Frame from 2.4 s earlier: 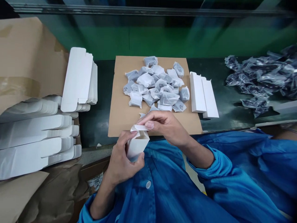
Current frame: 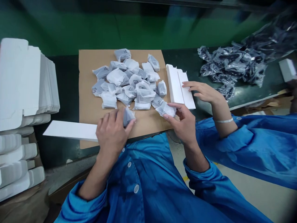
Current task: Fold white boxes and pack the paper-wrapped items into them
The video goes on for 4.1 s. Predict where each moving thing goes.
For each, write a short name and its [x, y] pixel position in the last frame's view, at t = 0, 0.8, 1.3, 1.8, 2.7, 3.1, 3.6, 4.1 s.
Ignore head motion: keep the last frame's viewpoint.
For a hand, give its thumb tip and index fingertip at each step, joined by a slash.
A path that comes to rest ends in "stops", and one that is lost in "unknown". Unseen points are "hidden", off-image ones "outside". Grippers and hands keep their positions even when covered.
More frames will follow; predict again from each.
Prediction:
white cardboard box: [79, 131] [86, 141] [85, 143] [78, 147] [212, 76] [191, 90] [188, 92] [188, 92]
white cardboard box: [19, 82] [19, 82] [19, 82] [19, 82] [19, 82] [15, 75] [12, 72] [114, 147]
paper-wrapped item: [166, 110] [163, 116] [139, 142] [119, 135] hidden hidden hidden hidden
paper-wrapped item: [161, 89] [161, 89] [161, 89] [161, 89] [161, 89] [161, 89] [167, 84] [163, 86]
left hand: [135, 120]/[127, 107] [111, 141]/[114, 124] [102, 147]/[119, 147] [99, 148]/[117, 146] unknown
right hand: [160, 116]/[163, 107] [167, 116]/[166, 112] [142, 142]/[139, 128] [121, 140]/[115, 130] [246, 50]/[235, 36] [188, 67]/[185, 61] [159, 98]/[164, 75] [129, 156]/[127, 145]

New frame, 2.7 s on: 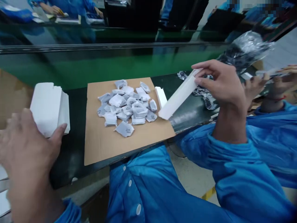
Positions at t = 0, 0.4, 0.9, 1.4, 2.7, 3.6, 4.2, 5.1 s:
white cardboard box: [180, 95] [174, 104] [165, 107] [165, 107] [165, 107] hidden hidden hidden
white cardboard box: [46, 108] [43, 108] [40, 108] [112, 160] [118, 147] [98, 167] [107, 164] [101, 170]
right hand: [194, 80]/[188, 72] [169, 88]/[167, 85] [149, 113]/[151, 97] [129, 163]/[127, 155] [133, 147]/[128, 135] [104, 164]/[96, 152] [105, 155]/[104, 147] [106, 160]/[102, 143]

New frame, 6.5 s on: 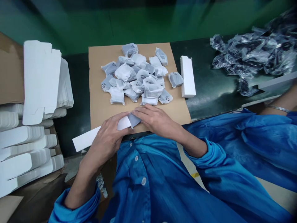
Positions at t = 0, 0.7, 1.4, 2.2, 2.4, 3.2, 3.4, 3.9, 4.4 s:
white cardboard box: [102, 133] [101, 138] [207, 86] [207, 86] [207, 86] hidden hidden hidden hidden
white cardboard box: [42, 81] [42, 81] [39, 78] [122, 129] [124, 129] [129, 110] [100, 133] [114, 143] [112, 144]
left hand: [123, 132]/[133, 131] [124, 134]/[132, 124] [60, 103]/[44, 93] [97, 129]/[96, 127] [101, 133]/[105, 127] [85, 143]/[75, 122] [121, 142]/[82, 124] [124, 139]/[113, 130] [127, 137]/[88, 123]
right hand: [142, 118]/[132, 114] [128, 132]/[124, 113] [197, 62]/[197, 51] [134, 136]/[126, 120] [133, 136]/[127, 116] [140, 125]/[138, 110] [128, 143]/[120, 124] [121, 111]/[117, 113] [105, 137]/[107, 130]

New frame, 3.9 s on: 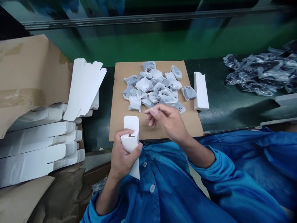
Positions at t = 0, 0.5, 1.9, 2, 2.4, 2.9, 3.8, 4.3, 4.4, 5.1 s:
white cardboard box: [131, 146] [131, 145] [121, 136] [120, 134] [116, 134] [116, 134] [111, 136] [111, 135] [109, 139] [223, 103]
white cardboard box: [85, 90] [85, 90] [85, 90] [85, 90] [85, 90] [85, 90] [85, 90] [85, 90] [85, 90] [85, 84]
paper-wrapped item: [135, 104] [135, 104] [149, 127] [143, 129] [141, 121] [147, 137] [140, 132] [138, 132] hidden hidden
left hand: [140, 143]/[131, 133] [142, 141]/[117, 125] [119, 137]/[122, 122] [125, 144]/[136, 130] [128, 139]/[135, 127] [124, 141]/[140, 142] [130, 137]/[131, 127] [129, 137]/[129, 125] [131, 133]/[130, 122] [96, 101]/[90, 91]
right hand: [145, 117]/[139, 119] [131, 138]/[130, 133] [147, 129]/[135, 116] [149, 127]/[139, 118] [146, 128]/[142, 119] [153, 138]/[146, 130] [142, 134]/[138, 124] [140, 139]/[135, 123] [134, 139]/[130, 122] [230, 73]/[227, 69]

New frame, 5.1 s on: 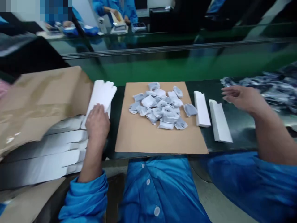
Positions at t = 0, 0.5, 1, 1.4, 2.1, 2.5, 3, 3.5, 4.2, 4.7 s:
white cardboard box: [101, 99] [108, 100] [148, 149] [146, 150] [147, 133] [134, 155] [138, 161] [139, 157] [130, 151] [135, 146]
paper-wrapped item: [135, 108] [135, 108] [135, 108] [135, 108] [135, 108] [135, 108] [135, 108] [135, 108] [146, 121] [157, 133]
left hand: [107, 113]/[103, 105] [103, 116]/[103, 110] [128, 143]/[126, 137] [130, 145]/[129, 143] [119, 147]/[117, 135] [141, 148]/[130, 135] [147, 154]/[141, 145] [147, 153]/[132, 132] [118, 133]/[116, 128] [125, 137]/[121, 127]
right hand: [223, 94]/[221, 90] [122, 123]/[122, 113] [154, 154]/[151, 144] [151, 159]/[149, 136] [159, 142]/[156, 130] [139, 161]/[137, 142] [140, 135]/[141, 138] [142, 147]/[135, 145] [127, 111]/[122, 108] [158, 124]/[158, 126]

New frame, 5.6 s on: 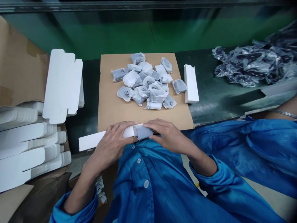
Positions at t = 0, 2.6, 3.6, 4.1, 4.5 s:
white cardboard box: [109, 138] hidden [121, 148] [135, 151] [138, 146]
paper-wrapped item: [144, 132] [138, 138] [141, 143] hidden hidden
right hand: [150, 133]/[143, 123] [146, 143]/[140, 145] [150, 143]/[144, 145] [148, 149]/[144, 153] [138, 153]/[130, 141]

